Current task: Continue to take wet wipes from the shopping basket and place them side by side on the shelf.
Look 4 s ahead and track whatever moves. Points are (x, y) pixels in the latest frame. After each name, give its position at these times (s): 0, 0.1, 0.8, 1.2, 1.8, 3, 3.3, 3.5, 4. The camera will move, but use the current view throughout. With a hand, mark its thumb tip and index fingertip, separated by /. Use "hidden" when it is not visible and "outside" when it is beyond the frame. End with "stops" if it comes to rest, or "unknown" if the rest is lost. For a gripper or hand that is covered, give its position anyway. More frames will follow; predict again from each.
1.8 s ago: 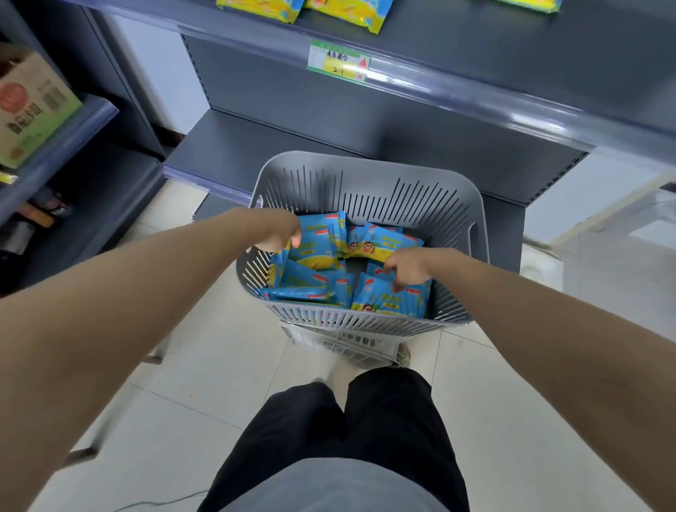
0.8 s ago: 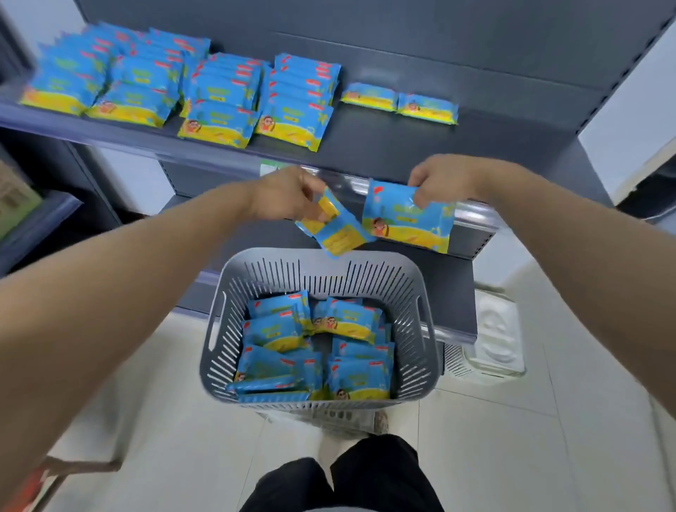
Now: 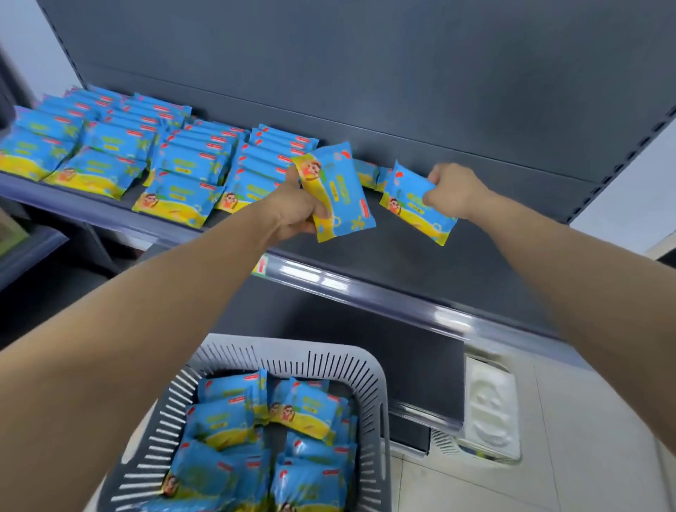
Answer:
blue and yellow wet wipes pack: (336, 190) (338, 182) (350, 189) (346, 189) (339, 190) stops
blue and yellow wet wipes pack: (419, 204) (419, 206) (410, 192) (409, 195) (405, 196) (416, 195) stops
blue and yellow wet wipes pack: (222, 422) (222, 422) (222, 422) (222, 422) (222, 422) (224, 420) (222, 408) (237, 374) (333, 204)
blue and yellow wet wipes pack: (308, 410) (308, 410) (308, 410) (308, 410) (308, 410) (306, 411) (311, 379) (338, 317) (434, 226)
left hand: (329, 217)/(320, 173) (334, 209)/(334, 177) (348, 187)/(332, 177) unknown
right hand: (434, 194)/(434, 189) (434, 199)/(435, 193) (418, 193)/(421, 169) (415, 191)/(420, 164) (396, 204)/(391, 186) (308, 422)/(313, 394) (316, 378)/(314, 358) (345, 325)/(347, 302) (436, 222)/(434, 197)

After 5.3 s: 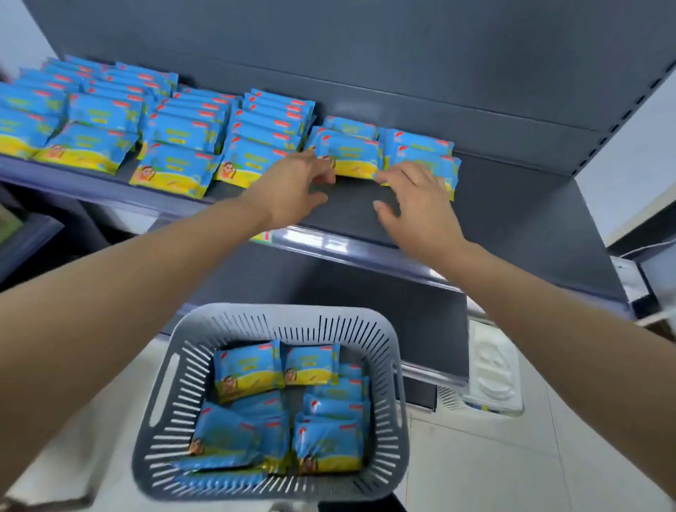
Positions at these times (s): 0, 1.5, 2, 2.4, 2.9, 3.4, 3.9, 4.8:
blue and yellow wet wipes pack: (225, 435) (226, 436) (264, 340) (323, 204) (338, 175) (344, 177) (349, 164) (349, 164)
blue and yellow wet wipes pack: (330, 444) (328, 446) (353, 305) (443, 188) (422, 186) (418, 180) (425, 167) (425, 167)
left hand: (322, 195)/(328, 179) (223, 440)/(236, 417) (250, 340)/(253, 335) (320, 193)/(325, 180) (344, 154)/(355, 142) (344, 160)/(355, 134) (298, 206)/(303, 191) (206, 433)/(232, 399)
right hand: (379, 203)/(378, 179) (329, 456)/(334, 436) (353, 302)/(350, 293) (458, 168)/(453, 163) (428, 182)/(427, 154) (431, 170)/(430, 143) (346, 230)/(343, 211) (322, 438)/(324, 403)

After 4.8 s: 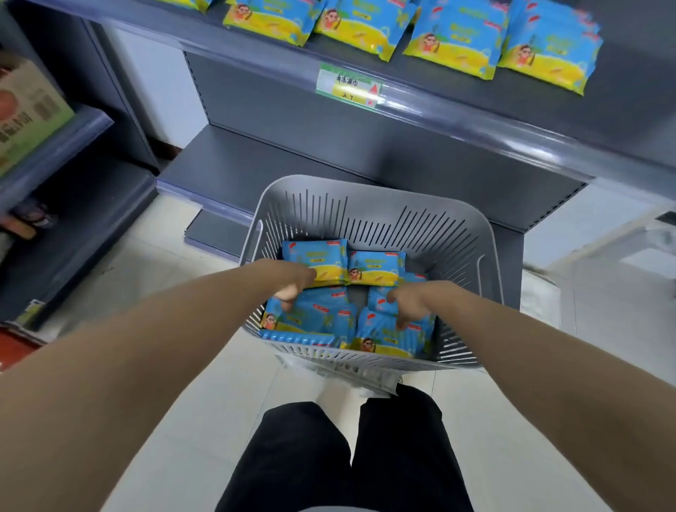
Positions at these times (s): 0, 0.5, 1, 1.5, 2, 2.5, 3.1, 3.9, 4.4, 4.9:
blue and yellow wet wipes pack: (296, 317) (320, 295) (331, 278) (423, 150) (461, 43) (454, 55) (460, 44) stops
blue and yellow wet wipes pack: (389, 335) (384, 338) (399, 335) (540, 103) (568, 63) (544, 56) (552, 48) stops
blue and yellow wet wipes pack: (299, 339) (299, 339) (299, 339) (299, 339) (299, 339) (299, 339) (299, 339) (311, 326) (319, 302) (386, 197)
blue and yellow wet wipes pack: hidden hidden hidden (396, 331) (396, 331) (396, 331) (396, 331) (396, 331) (395, 339) (511, 152)
left hand: (284, 305)/(304, 282) (310, 288)/(313, 272) (324, 270)/(323, 257) (417, 140)/(416, 123) (462, 21)/(460, 10) (448, 35)/(462, 2) (452, 28)/(458, 3) (298, 328)/(299, 309) (309, 297)/(311, 280) (374, 194)/(377, 176)
right hand: (396, 326)/(394, 299) (397, 344)/(400, 325) (413, 334)/(408, 321) (575, 96)/(560, 91) (596, 39)/(581, 27) (564, 44)/(571, 3) (566, 15)/(549, 13) (394, 314)/(390, 297) (395, 344)/(393, 324) (518, 140)/(518, 135)

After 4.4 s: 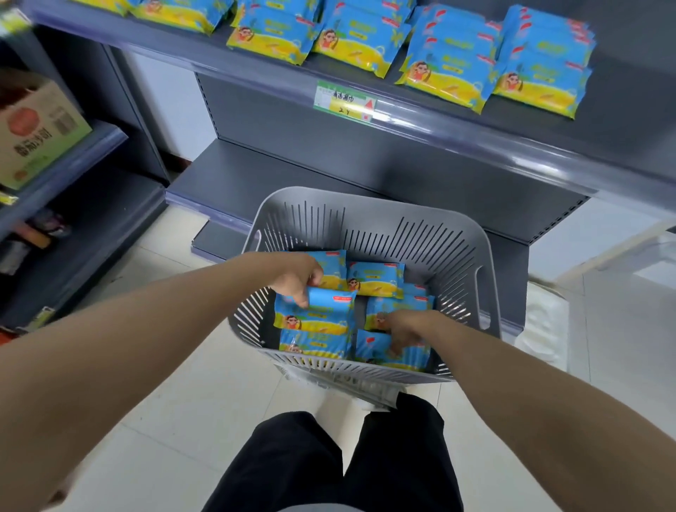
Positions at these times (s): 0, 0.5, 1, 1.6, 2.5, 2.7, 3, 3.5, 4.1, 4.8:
blue and yellow wet wipes pack: (314, 311) (374, 213) (452, 63) (459, 66) (453, 73) stops
blue and yellow wet wipes pack: (393, 350) (502, 164) (557, 89) (541, 71) (546, 81) stops
blue and yellow wet wipes pack: (313, 344) (313, 344) (313, 344) (313, 344) (313, 344) (313, 344) (313, 344) (317, 340) (315, 312) (544, 130)
blue and yellow wet wipes pack: (376, 280) (376, 280) (376, 280) (376, 280) (376, 280) (376, 280) (376, 280) (368, 278) (378, 292) outside
left hand: (305, 307)/(308, 289) (367, 205)/(370, 187) (442, 49)/(450, 32) (449, 50)/(459, 33) (429, 85)/(430, 68) (371, 196)/(371, 186) (313, 312)/(319, 293) (305, 326)/(308, 318) (308, 295)/(315, 290) (546, 92)/(560, 90)
right hand: (393, 356)/(392, 335) (508, 153)/(508, 148) (568, 65)/(567, 38) (555, 63)/(556, 26) (505, 109)/(497, 89) (421, 212)/(412, 195) (388, 282)/(387, 266) (372, 288)/(379, 258) (387, 296)/(391, 276) outside

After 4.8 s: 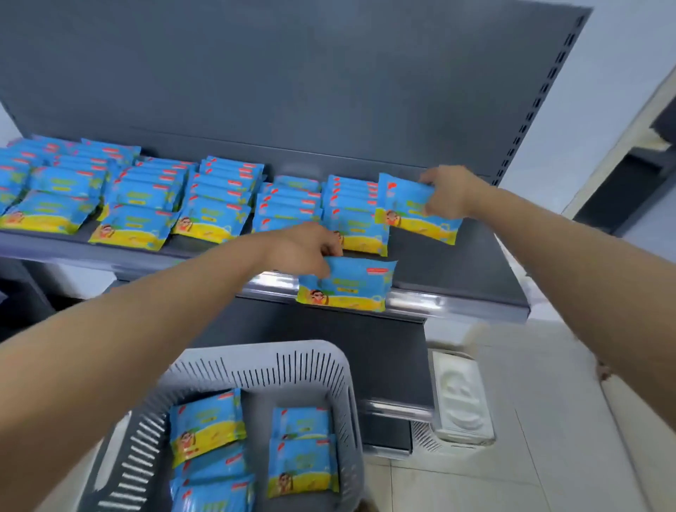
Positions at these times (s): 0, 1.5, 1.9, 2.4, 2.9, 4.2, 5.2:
blue and yellow wet wipes pack: (346, 283) (415, 222) (411, 219) (411, 219) (411, 219) (411, 219) hidden
blue and yellow wet wipes pack: (207, 424) (207, 424) (207, 424) (207, 424) (214, 423) (383, 261) (419, 240)
blue and yellow wet wipes pack: (302, 466) (302, 466) (302, 466) (302, 466) (303, 466) (440, 239) (423, 219)
left hand: (325, 270)/(338, 265) (405, 192)/(407, 184) (298, 235)/(301, 223) (188, 410)/(198, 388) (200, 438)/(203, 394) (386, 258)/(384, 241) (410, 219)/(412, 202)
right hand: (430, 204)/(424, 195) (430, 172)/(422, 167) (331, 228)/(326, 216) (251, 411)/(256, 402) (297, 459)/(300, 442) (437, 228)/(440, 226) (439, 190)/(432, 185)

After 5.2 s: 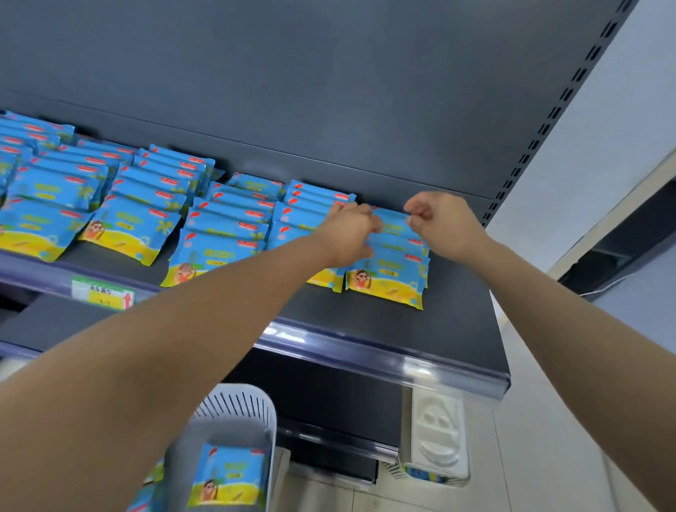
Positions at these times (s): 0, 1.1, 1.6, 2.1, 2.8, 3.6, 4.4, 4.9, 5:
blue and yellow wet wipes pack: hidden (107, 471) (96, 481) (154, 365) (320, 279) (389, 290) (389, 290) hidden hidden
blue and yellow wet wipes pack: (227, 476) (229, 473) (211, 458) (326, 307) (395, 262) (397, 250) (397, 250) hidden hidden
left hand: (374, 247)/(381, 225) (99, 475)/(116, 427) (81, 479)/(102, 447) (156, 366)/(146, 334) (307, 284)/(307, 262) (378, 270)/(385, 242) outside/(82, 501) outside outside
right hand: (412, 217)/(406, 208) (234, 482)/(239, 440) (212, 466)/(222, 428) (328, 324)/(342, 275) (397, 265)/(393, 240) (425, 235)/(417, 221) (133, 453)/(136, 437) (137, 509)/(141, 481) outside/(138, 483)

